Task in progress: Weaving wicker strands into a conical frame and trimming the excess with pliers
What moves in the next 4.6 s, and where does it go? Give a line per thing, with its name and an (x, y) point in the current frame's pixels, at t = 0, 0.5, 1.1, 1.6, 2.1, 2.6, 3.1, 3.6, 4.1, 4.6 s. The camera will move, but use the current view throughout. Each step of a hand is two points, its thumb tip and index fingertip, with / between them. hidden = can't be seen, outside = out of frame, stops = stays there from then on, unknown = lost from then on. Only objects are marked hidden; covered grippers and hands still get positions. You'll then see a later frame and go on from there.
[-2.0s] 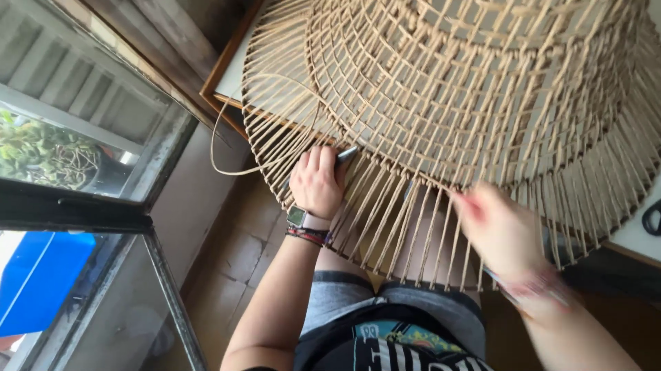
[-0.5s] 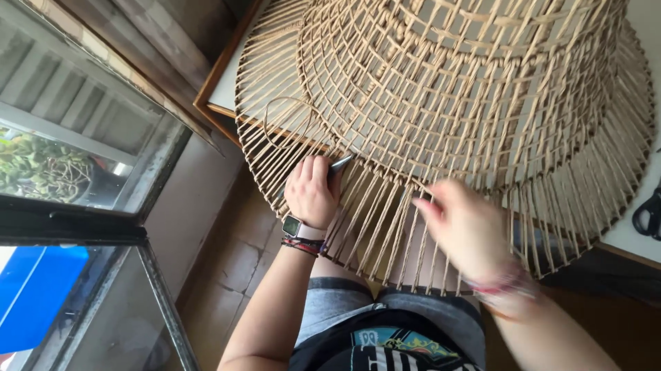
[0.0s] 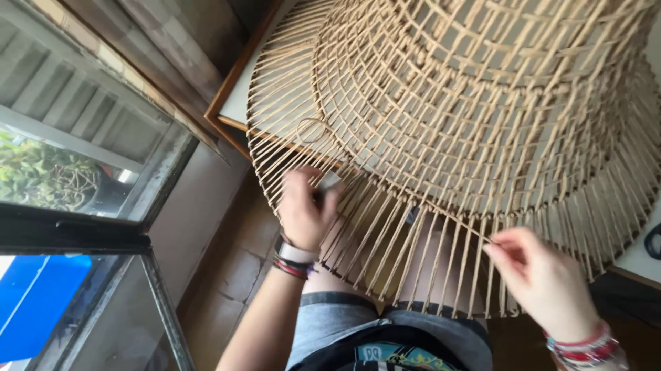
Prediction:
yellow and black needle-nose pliers: (321, 188) (239, 132) (323, 204) (337, 201) (329, 204) (365, 207) (369, 206) (352, 220) (323, 192) (292, 205)
conical woven wicker frame: (470, 129) (470, 129) (470, 129) (470, 129) (470, 129) (470, 129) (470, 129) (467, 132) (459, 136) (453, 135)
long loose wicker strand: (454, 220) (414, 200) (432, 207) (490, 231) (485, 224) (487, 219) (498, 220) (486, 218) (463, 227) (464, 255)
left hand: (337, 184)/(318, 173) (293, 148)/(299, 151) (335, 211)/(330, 188) (350, 203)/(337, 199) (353, 203)/(334, 190) (379, 202)/(385, 170) (374, 198)/(386, 171) (369, 213)/(359, 179) (336, 194)/(321, 154) (303, 197)/(309, 181)
right hand: (490, 255)/(497, 238) (434, 209)/(464, 240) (459, 216)/(474, 253) (541, 254)/(569, 283) (535, 251)/(554, 268) (525, 229)/(551, 257) (536, 228)/(544, 219) (519, 238)/(537, 233) (503, 258)/(507, 262) (529, 295)/(520, 310)

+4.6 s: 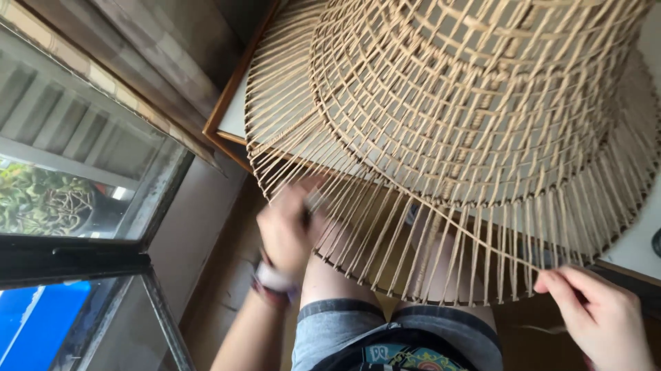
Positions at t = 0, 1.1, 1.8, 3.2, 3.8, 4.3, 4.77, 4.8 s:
yellow and black needle-nose pliers: (309, 209) (397, 325) (231, 253) (369, 279) (345, 268) (378, 280) (413, 239) (410, 236)
conical woven wicker frame: (460, 124) (444, 123) stops
long loose wicker strand: (480, 242) (425, 326) (398, 265) (400, 267) (366, 217) (367, 208) (350, 167) (350, 163)
left hand: (319, 200)/(324, 183) (412, 335)/(409, 315) (243, 249)/(225, 269) (377, 296)/(365, 234) (365, 270)/(374, 278) (359, 228)/(371, 232) (332, 166)/(334, 160) (334, 164)/(337, 156)
right hand: (550, 275)/(542, 290) (438, 327)/(431, 317) (506, 286)/(512, 279) (427, 274)/(424, 274) (448, 260)/(449, 249) (388, 312)/(371, 292) (417, 281)/(392, 267) (415, 278)/(390, 264)

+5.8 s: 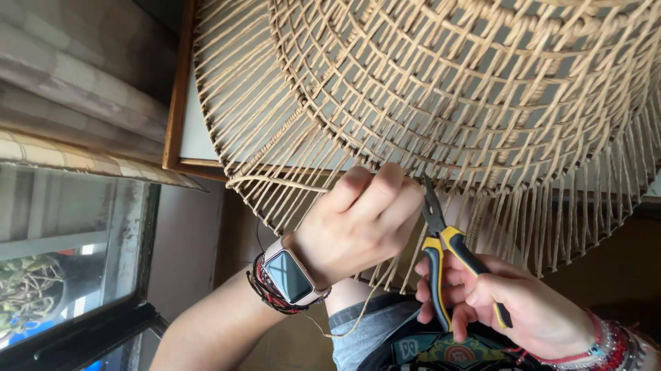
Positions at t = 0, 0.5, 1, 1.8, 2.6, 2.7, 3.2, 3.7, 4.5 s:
yellow and black needle-nose pliers: (442, 240) (450, 223) (523, 264) (483, 228) (598, 268) (576, 275) (512, 237) (522, 221) (637, 238)
long loose wicker strand: (310, 187) (392, 176) (468, 217) (433, 177) (501, 217) (515, 238) (464, 189) (457, 187) (508, 192)
left hand: (400, 195)/(400, 199) (397, 201)/(377, 139) (475, 237)/(466, 221) (416, 177)/(422, 181) (525, 259)/(532, 226) (530, 264)/(527, 256) (466, 189)/(444, 197) (465, 184)/(437, 199) (484, 209)/(460, 182)
right hand: (462, 294)/(419, 275) (468, 262)/(464, 245) (549, 306)/(520, 281) (508, 260)/(466, 263) (628, 302)/(618, 256) (603, 314)/(586, 286) (543, 277)/(496, 274) (568, 248)/(542, 263) outside

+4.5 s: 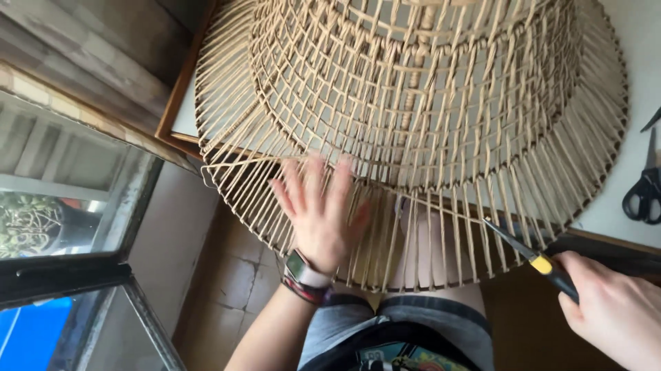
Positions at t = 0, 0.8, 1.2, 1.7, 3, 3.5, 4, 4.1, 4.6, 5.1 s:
yellow and black needle-nose pliers: (540, 265) (437, 229) (444, 220) (602, 281) (431, 229) (482, 251) (461, 225) (459, 225) (473, 218) (593, 245)
long loose wicker strand: (439, 207) (395, 178) (391, 186) (482, 211) (392, 181) (432, 203) (419, 175) (419, 176) (405, 191) (478, 194)
left hand: (380, 197)/(345, 160) (384, 179)/(372, 187) (400, 210)/(369, 172) (392, 203)/(345, 153) (390, 179)/(381, 186) (430, 207)/(417, 192) (422, 173)/(402, 177) (422, 174)/(406, 176) (399, 208)/(365, 155) (395, 203)/(368, 174)
right hand: (569, 295)/(562, 271) (450, 260)/(424, 263) (465, 243)/(466, 249) (629, 302)/(624, 283) (446, 257)/(427, 267) (499, 280)/(497, 262) (480, 242)/(447, 250) (484, 248)/(447, 252) (504, 221)/(508, 213) (608, 270)/(603, 233)

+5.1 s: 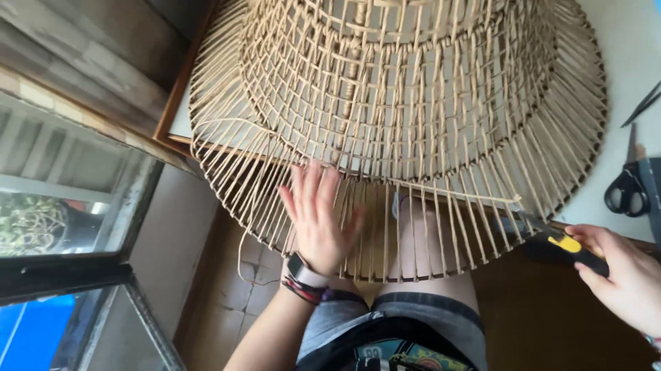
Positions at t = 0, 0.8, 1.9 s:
yellow and black needle-nose pliers: (565, 241) (318, 208) (285, 195)
long loose wicker strand: (454, 194) (383, 182) (352, 186)
left hand: (362, 201)/(330, 172) (326, 205)/(309, 179) (294, 200)/(278, 194)
right hand: (580, 266)/(574, 228) (401, 187)/(417, 189) (368, 191)/(376, 195)

